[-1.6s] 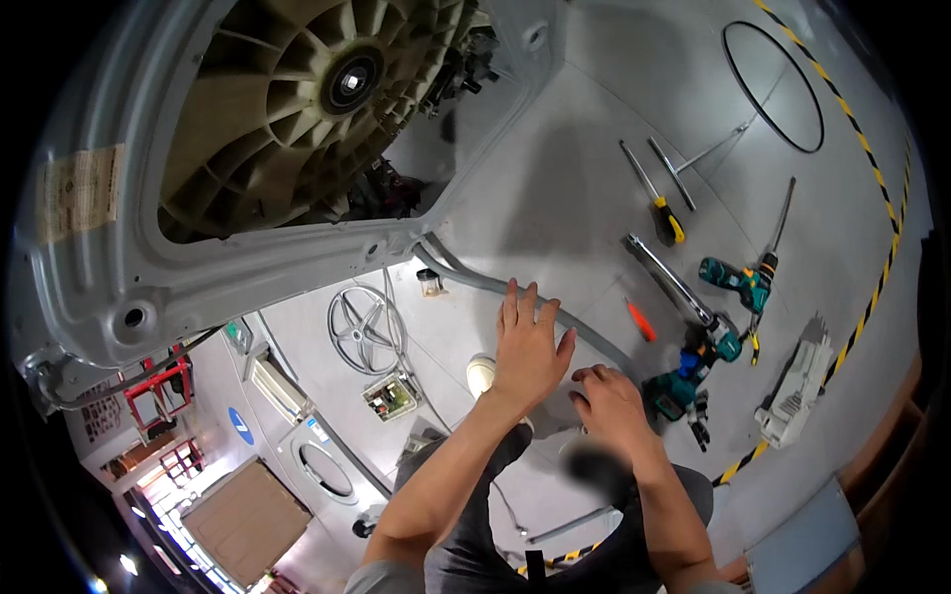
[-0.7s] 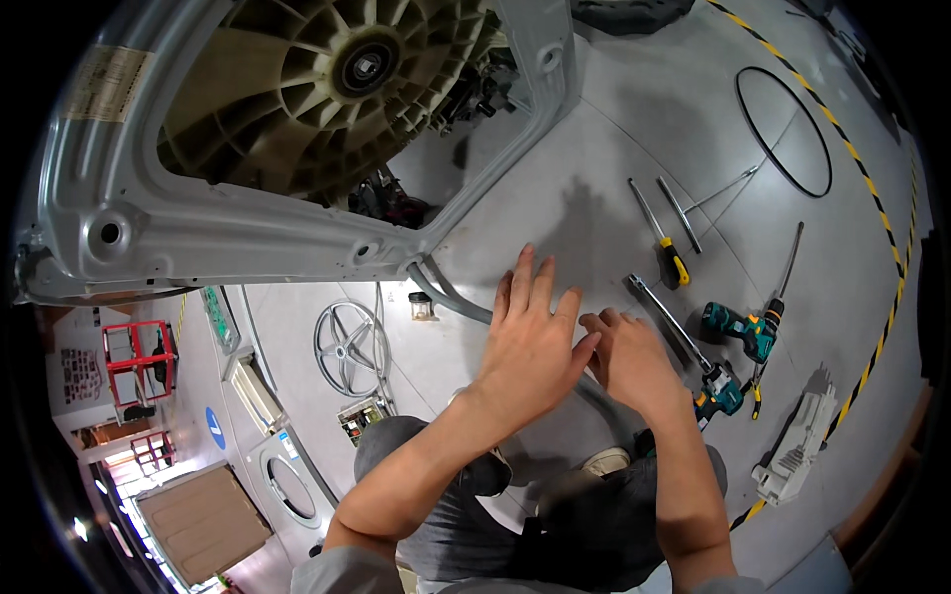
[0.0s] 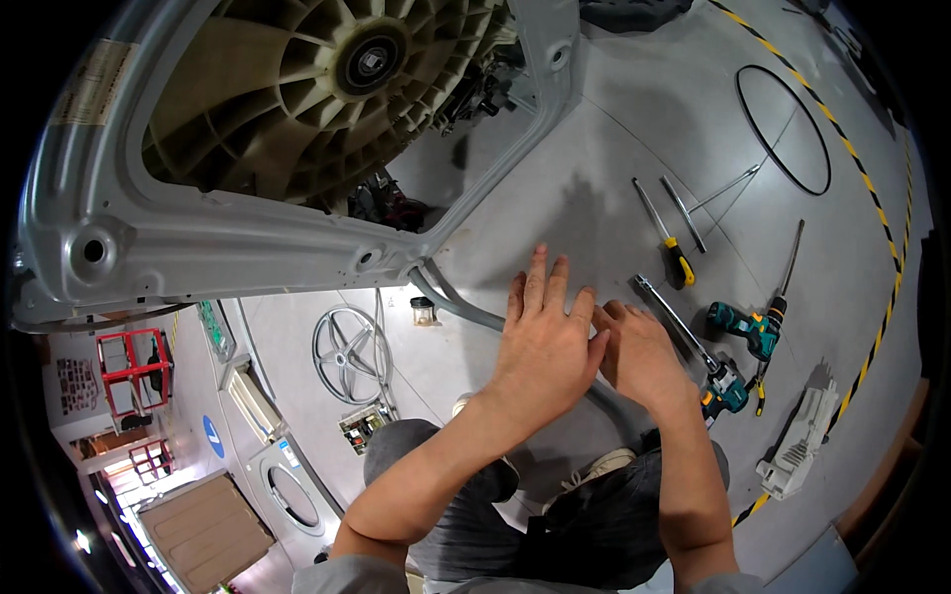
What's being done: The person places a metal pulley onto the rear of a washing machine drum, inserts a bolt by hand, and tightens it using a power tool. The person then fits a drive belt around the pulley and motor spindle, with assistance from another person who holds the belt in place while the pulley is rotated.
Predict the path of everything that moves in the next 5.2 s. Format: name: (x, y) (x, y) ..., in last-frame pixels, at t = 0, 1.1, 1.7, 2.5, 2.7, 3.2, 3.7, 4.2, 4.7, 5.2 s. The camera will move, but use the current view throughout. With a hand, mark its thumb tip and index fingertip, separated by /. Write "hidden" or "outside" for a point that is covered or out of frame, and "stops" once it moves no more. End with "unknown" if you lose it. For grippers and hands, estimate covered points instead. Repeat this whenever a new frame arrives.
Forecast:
five-spoke metal pulley: (348, 356) (348, 356) (348, 356) (348, 356) (348, 356) (356, 349) (312, 345) (289, 396) (383, 381) (426, 273)
left hand: (598, 335)/(589, 290) (611, 329)/(602, 292) (623, 321)/(607, 289) (650, 302)/(628, 272) (603, 361)/(588, 341) (369, 355)/(342, 357) (315, 346)/(291, 337) (288, 408)/(277, 374) (353, 372)/(405, 326) (388, 243)/(449, 230)
right hand: (599, 344)/(595, 320) (590, 341)/(590, 307) (609, 335)/(605, 319) (620, 314)/(620, 295) (610, 296)/(610, 274) (689, 395)/(693, 368) (621, 427)/(623, 398) (545, 475)/(536, 445) (543, 482)/(536, 454) (536, 478)/(535, 453)

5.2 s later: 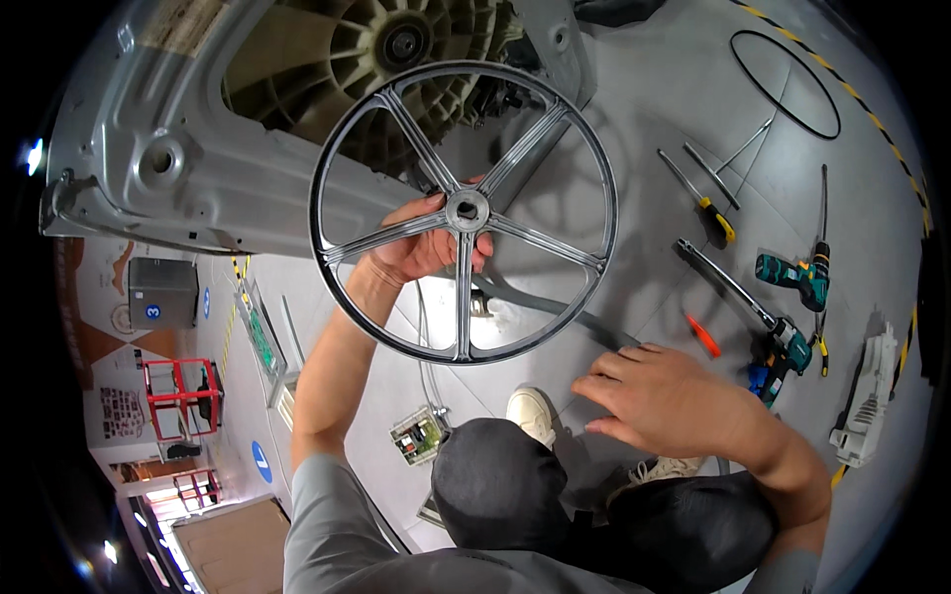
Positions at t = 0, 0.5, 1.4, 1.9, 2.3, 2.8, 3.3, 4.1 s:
five-spoke metal pulley: (467, 209) (437, 79) (428, 46) (404, 49) (407, 42) (401, 46) (403, 43) (411, 44)
left hand: (430, 189)/(485, 178) (404, 69)/(461, 74) (446, 73)/(432, 31) (418, 66)/(385, 27) (419, 58)/(382, 24) (417, 61)/(366, 54) (417, 58)/(366, 47) (394, 60)/(399, 24)
right hand: (599, 425)/(595, 396) (586, 426)/(581, 396) (589, 447)/(588, 413) (595, 451)/(599, 428) (600, 448)/(599, 426) (597, 455)/(598, 429) (603, 454)/(597, 433) (590, 476)/(585, 442)

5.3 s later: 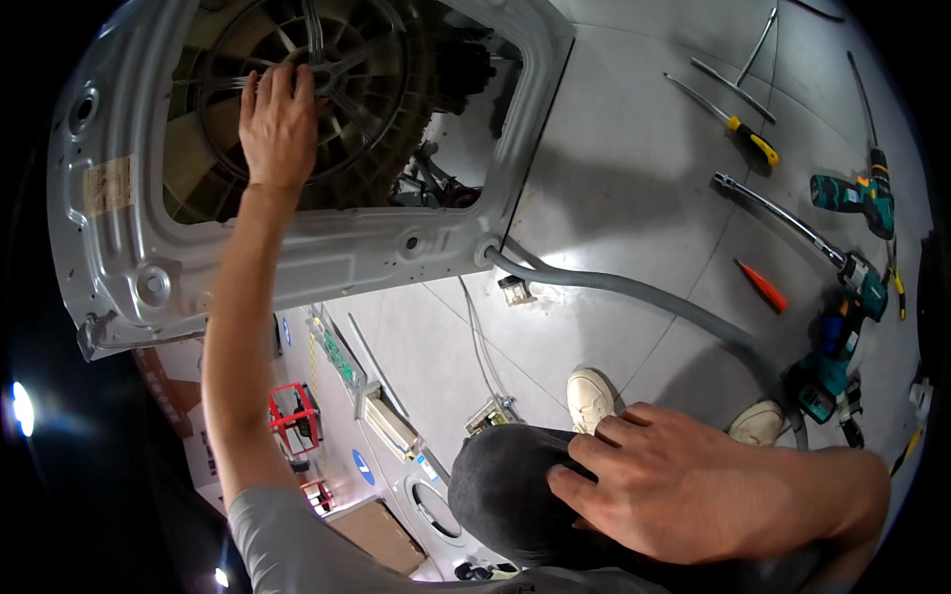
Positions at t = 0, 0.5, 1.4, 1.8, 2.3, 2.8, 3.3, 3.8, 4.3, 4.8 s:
five-spoke metal pulley: (315, 79) (306, 81) (317, 81) (315, 80) (318, 79) (314, 80) (295, 93) (313, 83) (298, 86) (309, 83)
left hand: (313, 99)/(303, 67) (329, 101)/(306, 73) (335, 92)/(304, 78) (335, 93)/(302, 83) (337, 91)/(303, 84) (345, 96)/(300, 80) (582, 507)/(580, 453) (576, 511)/(595, 456) (564, 491)/(578, 443) (589, 474)/(603, 423)
right hand: (584, 513)/(581, 480) (584, 524)/(580, 489) (585, 514)/(580, 476) (583, 520)/(576, 483) (581, 519)/(575, 480) (575, 520)/(583, 488) (452, 235)/(479, 212) (321, 100)/(361, 76) (309, 103)/(354, 89) (320, 99)/(360, 84)

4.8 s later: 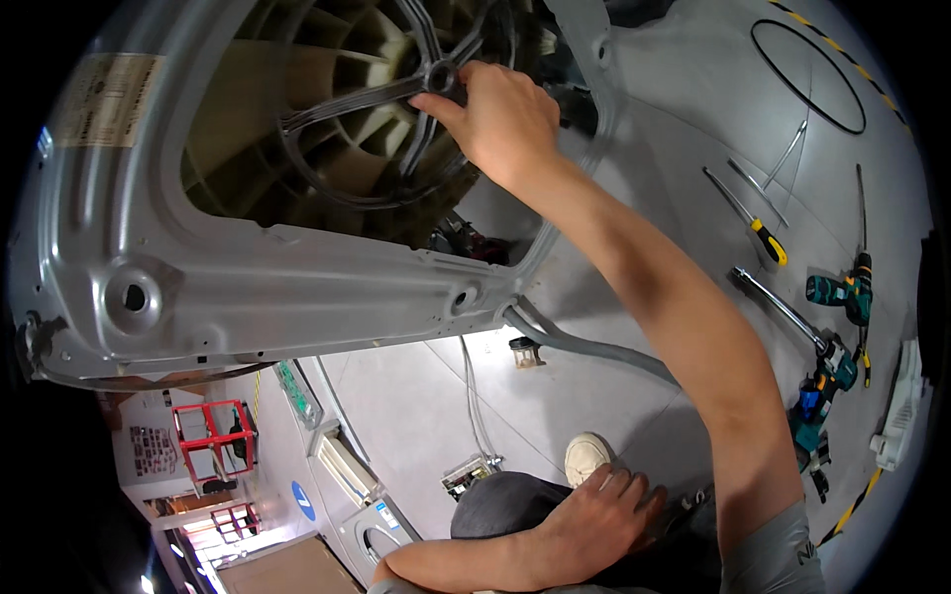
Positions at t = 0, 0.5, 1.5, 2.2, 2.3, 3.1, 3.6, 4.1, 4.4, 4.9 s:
left hand: (644, 535)/(657, 491) (651, 535)/(659, 496) (657, 549)/(666, 512) (652, 545)/(658, 499) (651, 544)/(658, 498) (660, 526)/(672, 481) (739, 565)/(754, 522) (730, 549)/(736, 515) (495, 474)/(492, 474) (513, 486)/(507, 483)
right hand: (418, 103)/(463, 104) (420, 117)/(462, 90) (439, 102)/(452, 72) (399, 104)/(461, 118) (399, 104)/(462, 120) (401, 110)/(460, 89) unknown

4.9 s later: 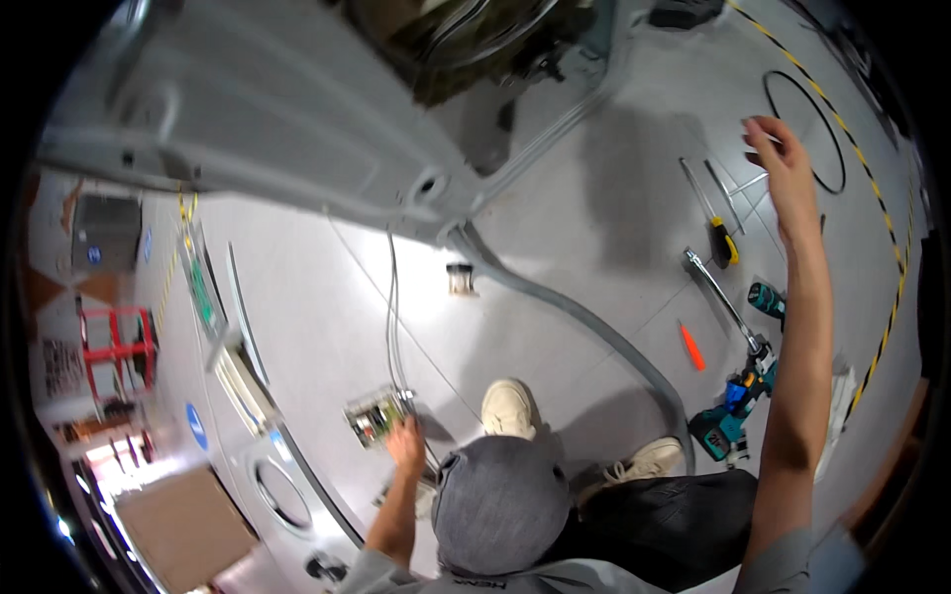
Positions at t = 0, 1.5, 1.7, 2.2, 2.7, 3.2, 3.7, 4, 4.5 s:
short silver bolt: hidden (589, 92) (554, 27) outside outside outside stops
left hand: (417, 425)/(412, 421) (676, 470)/(677, 421) (666, 510)/(666, 475) (613, 402)/(601, 376) (619, 406)/(620, 372) (616, 411)/(631, 389) (614, 420)/(639, 388) (614, 418)/(639, 388) (605, 415)/(631, 388)
right hand: (752, 124)/(746, 119) (630, 111)/(630, 84) (579, 37)/(584, 23) outside outside outside/(517, 4) outside outside outside/(520, 7)

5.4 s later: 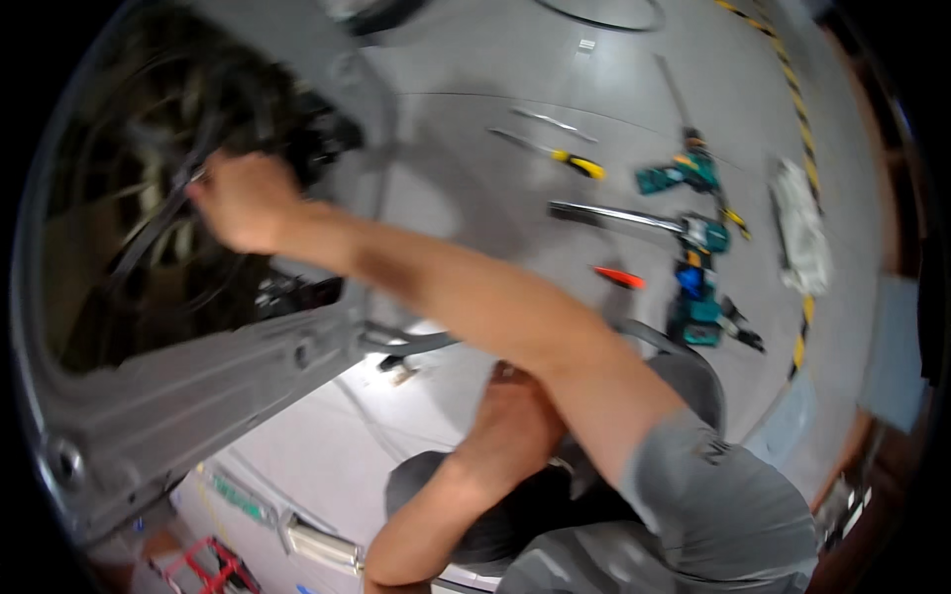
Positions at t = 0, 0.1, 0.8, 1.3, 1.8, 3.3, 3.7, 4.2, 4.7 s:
short silver bolt: (196, 177) hidden hidden hidden hidden (209, 165) (209, 162) (211, 164) (205, 168)
left hand: (556, 415)/(581, 374) (558, 418)/(581, 375) (567, 421)/(587, 386) (583, 372)/(599, 337) (609, 371)/(622, 331) (611, 374)/(637, 329) (612, 363)/(630, 322) (602, 373)/(629, 328) (600, 370)/(622, 331)
right hand: (198, 184)/(224, 194) (191, 176)/(220, 202) (191, 188)/(220, 166) (195, 175)/(219, 171) (215, 176)/(233, 165) (204, 166)/(237, 175) (204, 164)/(235, 184) (209, 176)/(227, 155) (201, 171)/(233, 162)

